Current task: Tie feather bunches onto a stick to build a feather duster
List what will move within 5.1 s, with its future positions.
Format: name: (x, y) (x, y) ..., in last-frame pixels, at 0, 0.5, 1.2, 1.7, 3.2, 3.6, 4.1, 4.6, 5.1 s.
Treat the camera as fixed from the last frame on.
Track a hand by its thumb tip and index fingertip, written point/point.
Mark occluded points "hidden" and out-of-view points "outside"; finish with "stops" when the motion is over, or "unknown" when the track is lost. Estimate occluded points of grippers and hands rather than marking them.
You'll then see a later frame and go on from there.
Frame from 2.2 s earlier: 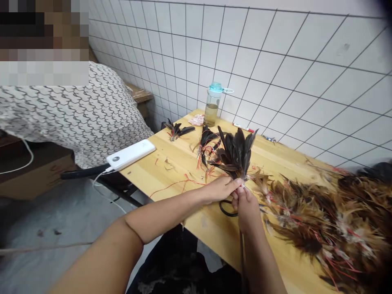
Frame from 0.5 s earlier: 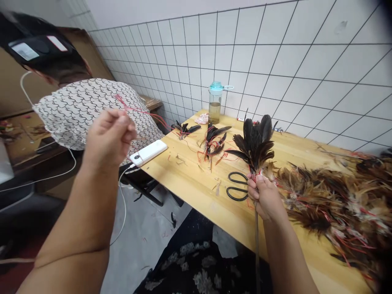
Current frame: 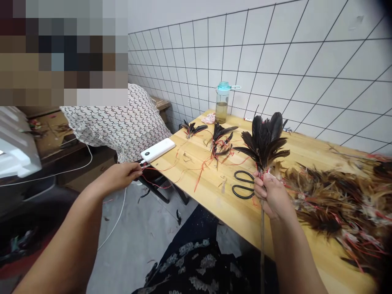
stick with black feathers (feather duster): (262, 160) (269, 162) (268, 165) (284, 168) (251, 167) (247, 166) (246, 168) (246, 165) (254, 152)
red string: (168, 176) (201, 172) (170, 138) (238, 163) (247, 165) (246, 167) (239, 159) (220, 152) (241, 170)
left hand: (144, 171)/(141, 175) (193, 167)/(192, 163) (190, 57)/(182, 61) (230, 155)/(227, 158) (242, 151)/(238, 155) (240, 155)/(238, 156) (232, 142)/(229, 145) (212, 136)/(211, 140) (242, 178)/(246, 167)
right hand: (260, 170)/(255, 174) (265, 171)/(260, 176) (265, 174)/(259, 177) (280, 178)/(272, 176) (248, 174)/(244, 178) (244, 174)/(239, 177) (245, 176)/(245, 183) (245, 175)/(249, 184) (248, 167)/(254, 177)

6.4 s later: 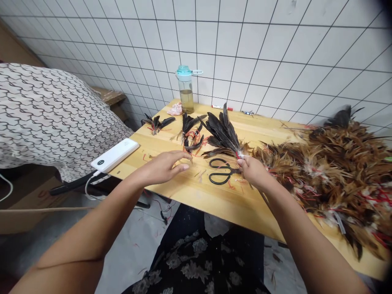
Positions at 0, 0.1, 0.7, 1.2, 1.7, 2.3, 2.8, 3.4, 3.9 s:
stick with black feathers (feather duster): (233, 145) (233, 144) (232, 157) (231, 173) (249, 136) (238, 141) (235, 142) (243, 147) (260, 145)
red string: (199, 176) (197, 186) (218, 159) (210, 178) (203, 195) (201, 191) (234, 158) (223, 155) (182, 163)
left hand: (190, 167)/(192, 163) (197, 167)/(200, 160) (205, 149)/(206, 154) (203, 132)/(203, 133) (220, 154)/(225, 146) (226, 154)/(226, 161) (231, 162)/(236, 165) (214, 148)/(215, 150) (176, 127)/(173, 129)
right hand: (237, 161)/(238, 167) (238, 159)/(239, 165) (245, 172)/(243, 173) (254, 188)/(251, 193) (250, 152)/(258, 164) (243, 157)/(247, 170) (246, 158)/(245, 161) (253, 161)/(256, 164) (266, 162)/(265, 165)

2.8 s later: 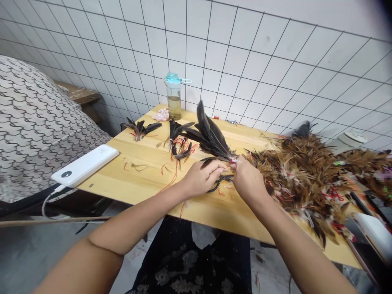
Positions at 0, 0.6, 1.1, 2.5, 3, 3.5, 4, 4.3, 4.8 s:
stick with black feathers (feather duster): (224, 150) (231, 154) (245, 153) (229, 164) (227, 177) (238, 150) (248, 146) (246, 146) (244, 146)
red string: (225, 166) (215, 163) (174, 172) (206, 151) (196, 176) (196, 162) (210, 162) (205, 160) (211, 164)
left hand: (223, 170)/(227, 172) (207, 156)/(207, 158) (169, 136)/(165, 137) (214, 118)/(215, 113) (212, 139)/(206, 137) (226, 166)/(216, 158) (202, 140)/(202, 140) (185, 140)/(185, 139) (208, 174)/(208, 175)
right hand: (235, 165)/(234, 167) (241, 168)/(243, 170) (251, 168)/(250, 171) (243, 181)/(244, 191) (247, 190)/(245, 198) (249, 169)/(244, 173) (257, 165)/(257, 175) (255, 164)/(255, 175) (252, 162)/(255, 173)

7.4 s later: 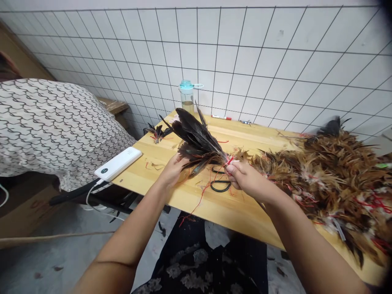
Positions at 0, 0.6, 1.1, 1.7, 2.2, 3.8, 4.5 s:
stick with black feathers (feather duster): (216, 152) (219, 130) (229, 118) (242, 109) (227, 127) (213, 161) (236, 150)
red string: (202, 192) (207, 176) (183, 161) (230, 138) (226, 150) (189, 203) (191, 205)
left hand: (195, 156)/(195, 152) (202, 198)/(204, 187) (138, 184)/(139, 187) (120, 179)/(121, 173) (220, 161)/(225, 159) (210, 148)/(214, 153) (235, 172)/(240, 173)
right hand: (224, 165)/(232, 176) (223, 141)/(231, 151) (230, 130)/(240, 142) (246, 121)/(254, 134) (229, 136)/(241, 149) (226, 177)/(233, 192) (242, 162)/(245, 178)

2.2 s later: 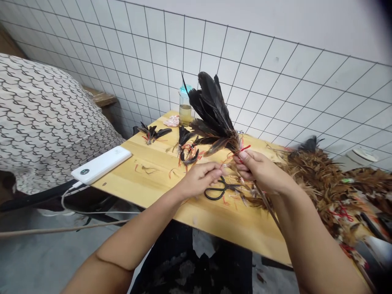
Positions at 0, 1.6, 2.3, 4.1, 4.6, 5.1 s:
stick with black feathers (feather duster): (232, 139) (218, 172) (240, 163) (214, 161) (216, 165) (215, 166)
red string: (227, 160) (184, 212) (191, 216) (192, 214) (195, 212) (193, 215)
left hand: (221, 171)/(225, 169) (208, 155)/(211, 161) (237, 184)/(240, 184) (226, 172)/(220, 184) (225, 175)/(220, 184) (224, 177)/(219, 191)
right hand: (235, 149)/(242, 161) (232, 189)/(235, 204) (248, 175)/(246, 190) unknown

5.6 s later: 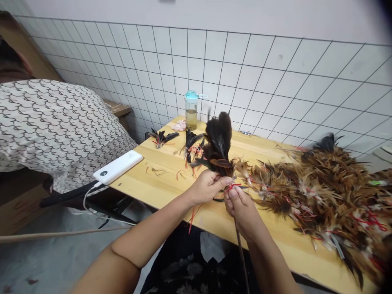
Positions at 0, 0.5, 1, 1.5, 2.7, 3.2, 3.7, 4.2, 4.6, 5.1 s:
stick with black feathers (feather duster): (224, 167) (238, 172) (243, 164) (243, 166) (250, 164) (290, 171) (289, 186) (267, 177) (262, 175) (261, 176)
red string: (194, 214) (215, 192) (214, 191) (213, 190) (196, 195) (196, 195) (196, 195) (244, 222) (241, 220) (239, 218)
left hand: (234, 179)/(227, 188) (229, 166)/(216, 174) (226, 165)/(229, 171) (225, 164)/(225, 168) (180, 146)/(180, 146) (227, 168)/(229, 170) (245, 172)/(246, 172) (264, 187)/(261, 192) (260, 184)/(257, 188) (258, 185)/(255, 189)
right hand: (228, 186)/(227, 197) (240, 192)/(239, 207) (244, 181)/(241, 187) (245, 183)/(251, 192) (249, 179)/(254, 186) (284, 188)/(289, 198) (286, 200)/(286, 207) (266, 192)/(266, 201) (262, 193)/(259, 199) (264, 196)/(257, 199)

